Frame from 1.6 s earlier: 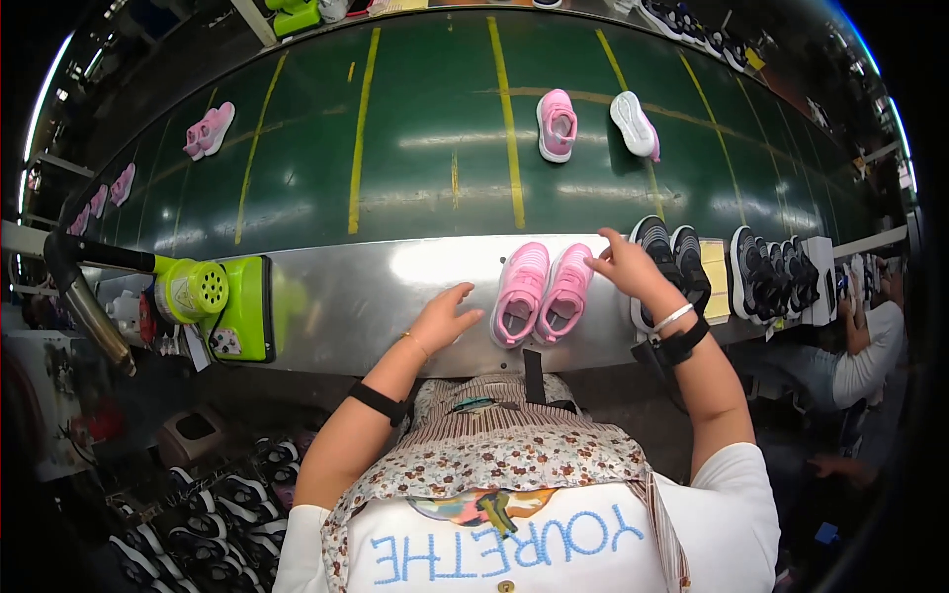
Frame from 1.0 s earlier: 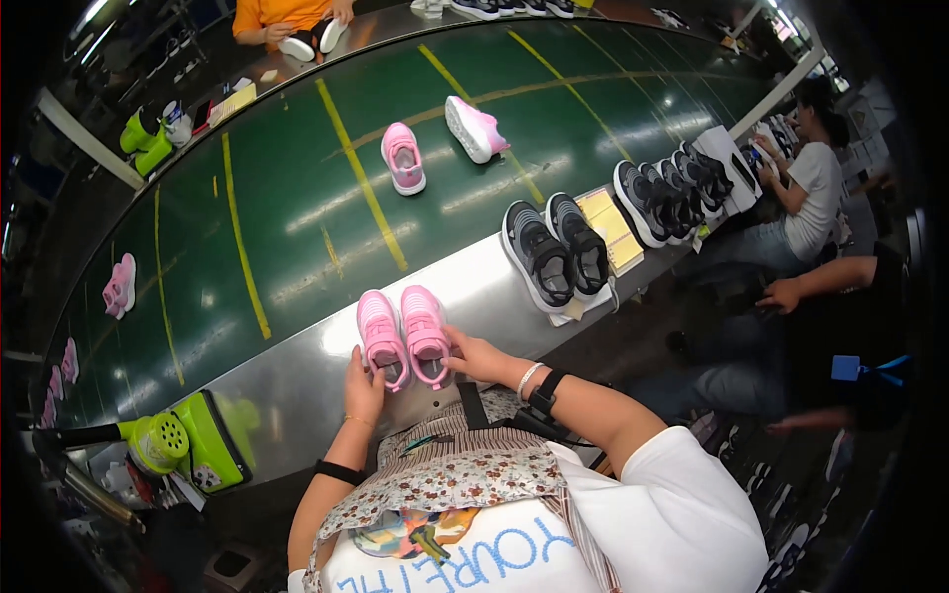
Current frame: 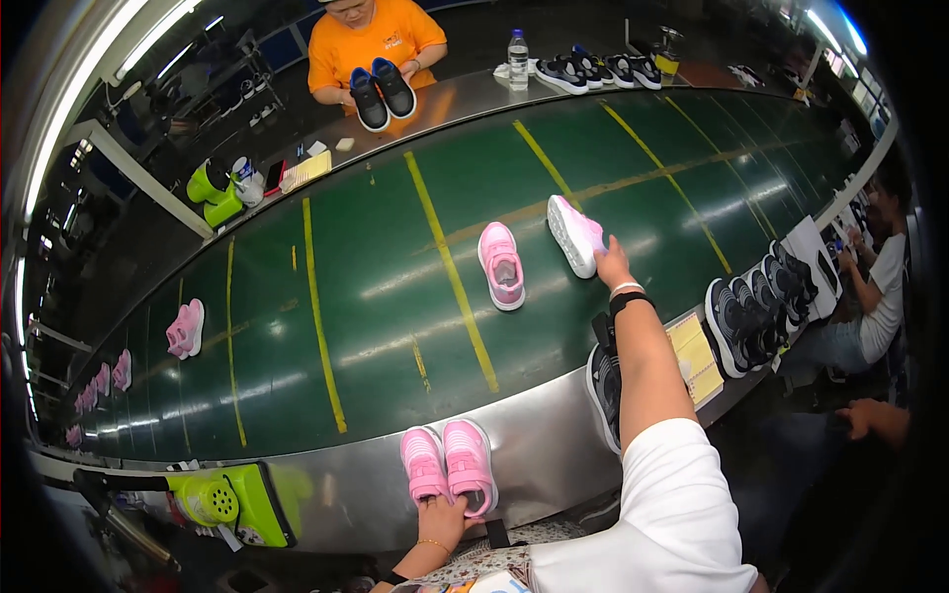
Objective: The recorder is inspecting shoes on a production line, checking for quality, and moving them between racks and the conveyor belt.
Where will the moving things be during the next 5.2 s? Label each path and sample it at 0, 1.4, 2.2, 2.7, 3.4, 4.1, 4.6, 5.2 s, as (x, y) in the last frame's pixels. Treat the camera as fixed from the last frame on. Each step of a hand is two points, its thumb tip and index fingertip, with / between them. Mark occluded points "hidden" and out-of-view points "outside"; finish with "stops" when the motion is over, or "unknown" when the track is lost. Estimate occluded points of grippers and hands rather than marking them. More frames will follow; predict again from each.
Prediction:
pair of pink sneakers: (449, 464) (345, 519) (322, 532) stops
pair of black sneakers: (605, 393) (534, 366) (443, 454) (437, 456) (429, 479) (445, 478) (439, 491) (445, 487)
single pink sneaker: (575, 236) (494, 442) stops
left hand: (480, 522)/(459, 506) (429, 508)/(421, 505) (443, 493)/(405, 471) (409, 506)/(409, 483) (360, 512)/(404, 483) (363, 510)/(411, 484) (359, 528)/(387, 492) (360, 530)/(423, 486)
right hand: (593, 252)/(612, 234) (578, 446)/(582, 420) (503, 449)/(494, 422) (499, 460)/(481, 444) (506, 459)/(459, 460) (520, 458)/(469, 456) (510, 462)/(478, 450) (525, 461)/(472, 469)

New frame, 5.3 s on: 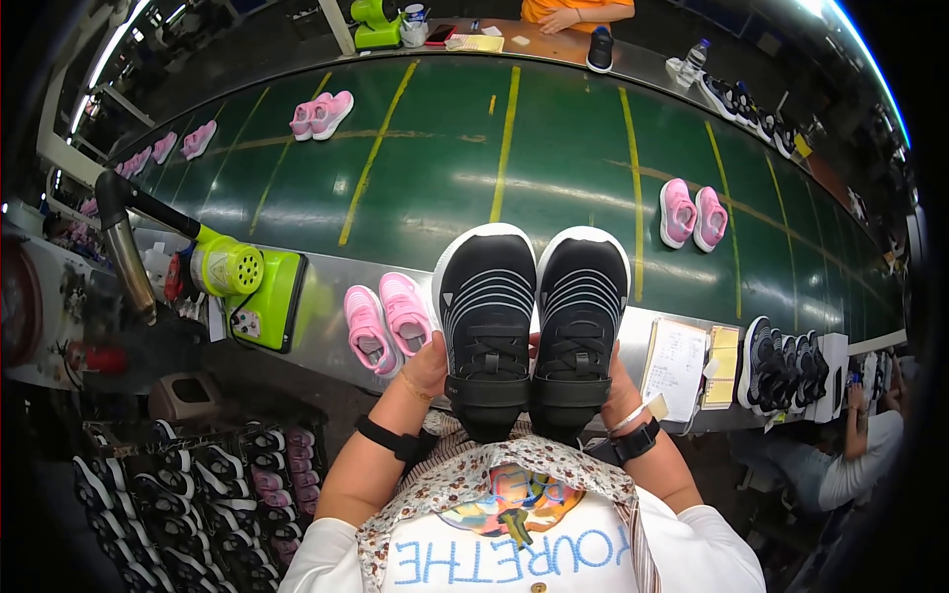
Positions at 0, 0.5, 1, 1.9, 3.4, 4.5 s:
left hand: (432, 333)/(500, 327) (434, 334)/(502, 323) (434, 328)/(474, 304) (454, 326)/(462, 286) (482, 293)/(514, 290) (478, 357)/(481, 343)

